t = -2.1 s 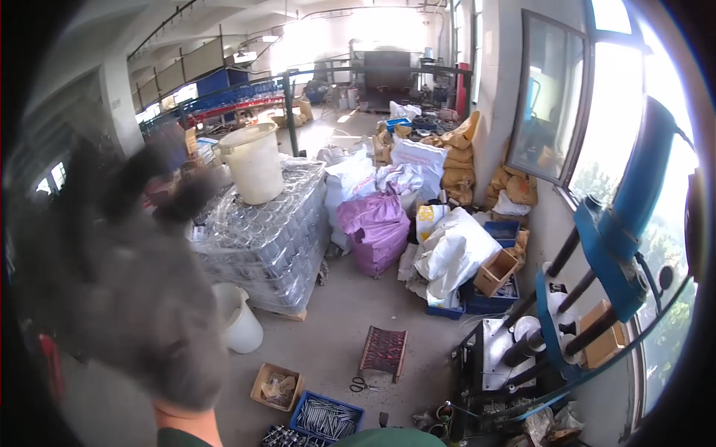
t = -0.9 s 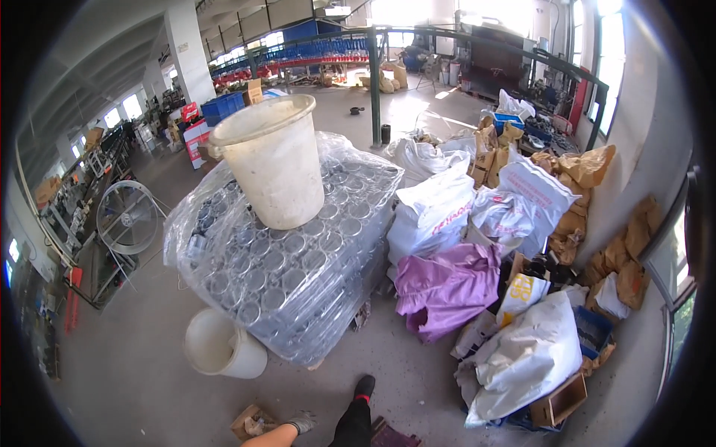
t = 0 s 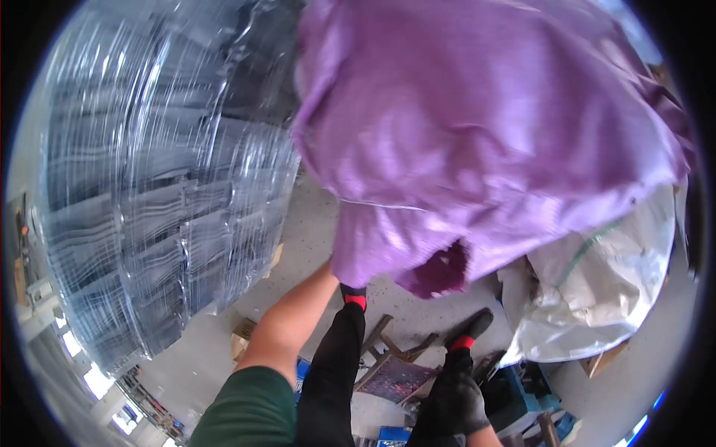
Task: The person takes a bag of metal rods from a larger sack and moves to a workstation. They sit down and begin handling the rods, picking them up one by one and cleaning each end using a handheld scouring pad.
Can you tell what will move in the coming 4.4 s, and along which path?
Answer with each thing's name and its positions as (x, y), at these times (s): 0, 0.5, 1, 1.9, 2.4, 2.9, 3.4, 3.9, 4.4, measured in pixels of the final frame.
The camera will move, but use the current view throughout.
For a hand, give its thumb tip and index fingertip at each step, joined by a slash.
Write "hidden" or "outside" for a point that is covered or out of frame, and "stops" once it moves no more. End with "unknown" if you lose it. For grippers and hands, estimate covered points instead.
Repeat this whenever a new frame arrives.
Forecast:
large white woven sack with green stripe: (593, 288) (593, 288) (605, 271) hidden (612, 425) (545, 368) (334, 364) (236, 299) (289, 227)
crumpled rag: (383, 241) (477, 344) (479, 365) outside (583, 439) hidden hidden hidden hidden
left hand: (339, 227)/(341, 222) (469, 363)/(471, 347) (557, 283)/(564, 272) unknown
right hand: (445, 388)/(444, 372) (470, 371)/(465, 368) (499, 380)/(498, 364) unknown

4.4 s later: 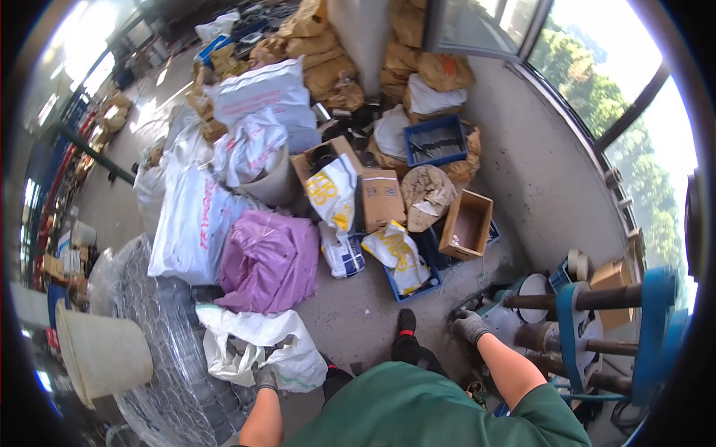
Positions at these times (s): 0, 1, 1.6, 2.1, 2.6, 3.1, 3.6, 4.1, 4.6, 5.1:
large white woven sack with green stripe: (263, 346) hidden hidden (299, 347) stops
left hand: (268, 362)/(261, 358) (367, 290)/(363, 288) (429, 357)/(431, 352) (390, 396)/(392, 393) (403, 381)/(403, 379) (406, 378)/(400, 374) (468, 372)/(469, 370) (490, 339)/(493, 339) (488, 371)/(495, 371) (497, 362)/(506, 360)
right hand: (452, 323)/(453, 318) outside (431, 439)/(434, 437) (408, 409)/(413, 407) (452, 402)/(452, 401) (469, 391)/(470, 389) (473, 378)/(476, 377) (475, 399)/(479, 394) (465, 398)/(469, 393) (466, 395)/(474, 385)

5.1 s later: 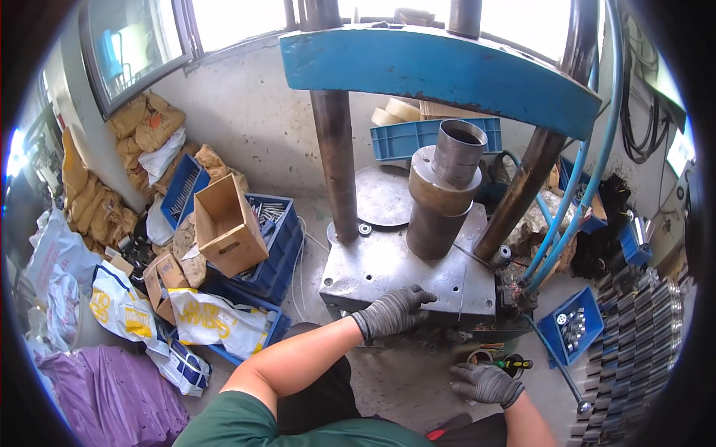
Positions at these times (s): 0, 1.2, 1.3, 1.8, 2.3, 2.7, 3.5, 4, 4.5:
short steel tube: (459, 153) (408, 388) (403, 372) hidden hidden hidden hidden hidden hidden
white plastic bag with yellow lettering: (220, 322) (220, 322) (220, 322) (220, 322) (220, 322) (220, 322) (222, 322) (218, 324) (197, 326)
left hand: (425, 314)/(435, 296) (401, 395)/(399, 379) (398, 383)/(396, 368) (396, 310)/(393, 304) (419, 346)/(416, 343) (251, 283)/(254, 274) (239, 329)/(225, 329) (230, 325)/(229, 328) (215, 327)/(200, 324)
right hand: (458, 393)/(452, 371) (474, 399)/(472, 382) (474, 397)/(473, 379) (477, 399)/(475, 381) (480, 403)/(480, 390) (487, 408)/(488, 398) (524, 376)/(526, 374) (515, 372)/(516, 370) (516, 371)/(514, 367)

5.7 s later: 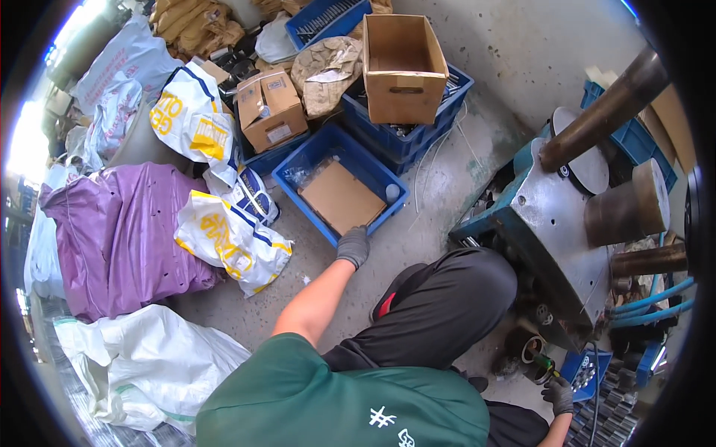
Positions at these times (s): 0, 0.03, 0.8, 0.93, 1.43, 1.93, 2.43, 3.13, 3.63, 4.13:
shallow blue plastic crate: (339, 184) (341, 188) (347, 233) stops
small grey plastic tube: (393, 192) (393, 192) (391, 238) (361, 239) (390, 231) (365, 235) (278, 279) hidden hidden hidden
small grey plastic tube: hidden hidden hidden (404, 236) (404, 236) (382, 240) (291, 283) hidden hidden hidden
left hand: (373, 242)/(366, 231) (373, 246)/(365, 235) (393, 240)/(389, 231) (367, 241)/(362, 230) (398, 239)/(391, 223) (372, 239)/(367, 233) (287, 281)/(280, 276) (293, 285)/(284, 277) stops

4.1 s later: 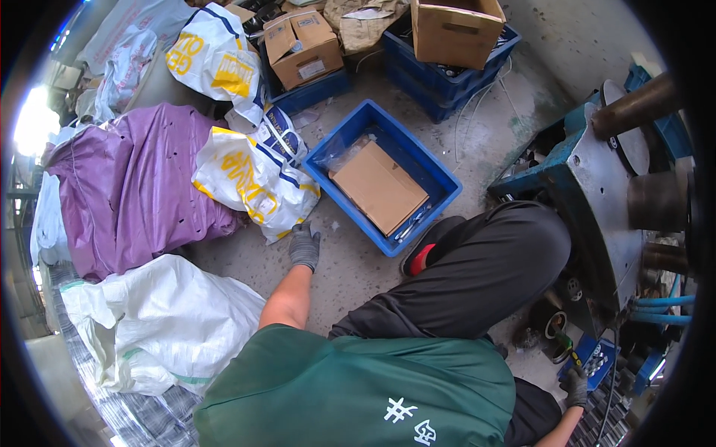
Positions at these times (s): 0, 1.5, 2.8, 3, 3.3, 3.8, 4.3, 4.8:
small metal rod: (409, 225) hidden hidden hidden hidden (407, 191) (415, 182) hidden
left hand: (316, 234)/(308, 223) (302, 233)/(295, 219) (377, 203)/(377, 194) (404, 221)/(398, 219) (408, 223)/(407, 223) (413, 198)/(405, 199) (404, 182)/(396, 181) (418, 190)/(414, 192)
right hand: (570, 370)/(571, 365) (565, 370)/(563, 369) (557, 370)/(557, 364) (561, 365)/(562, 358) (582, 345)/(587, 333) (489, 171)/(488, 157) (481, 178)/(480, 172) (480, 162)/(487, 145)

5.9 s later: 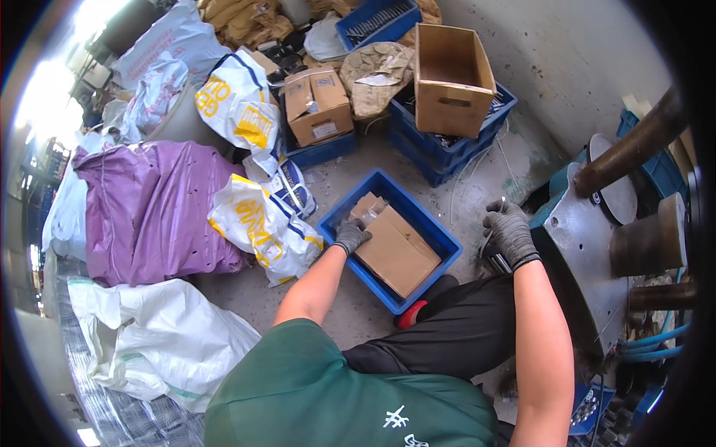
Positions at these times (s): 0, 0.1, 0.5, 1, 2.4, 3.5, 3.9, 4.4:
shallow blue plastic crate: (389, 240) (389, 240) (389, 240) (389, 240) (368, 190) (361, 236) (392, 188) (378, 185)
flat brown cardboard sheet: (396, 249) (386, 247) (395, 244) (270, 309) (284, 364) (284, 364) (284, 364) hidden
small metal rod: (502, 206) (494, 198) (504, 198) (491, 192) (523, 215) (524, 219) (521, 216) (519, 210)
left hand: (368, 237)/(361, 227) (371, 239)/(362, 223) (372, 241)/(369, 226) (233, 303)/(232, 292) (322, 212)/(314, 187) (328, 220)/(320, 203) (356, 160)/(352, 143) (388, 246)/(388, 233)
right hand: (485, 215)/(485, 209) (486, 213)/(486, 207) (488, 210)/(488, 202) (473, 203)/(473, 198) (503, 227)/(505, 217) (509, 229)/(513, 218) (504, 222)/(507, 212) (504, 216)/(506, 203)

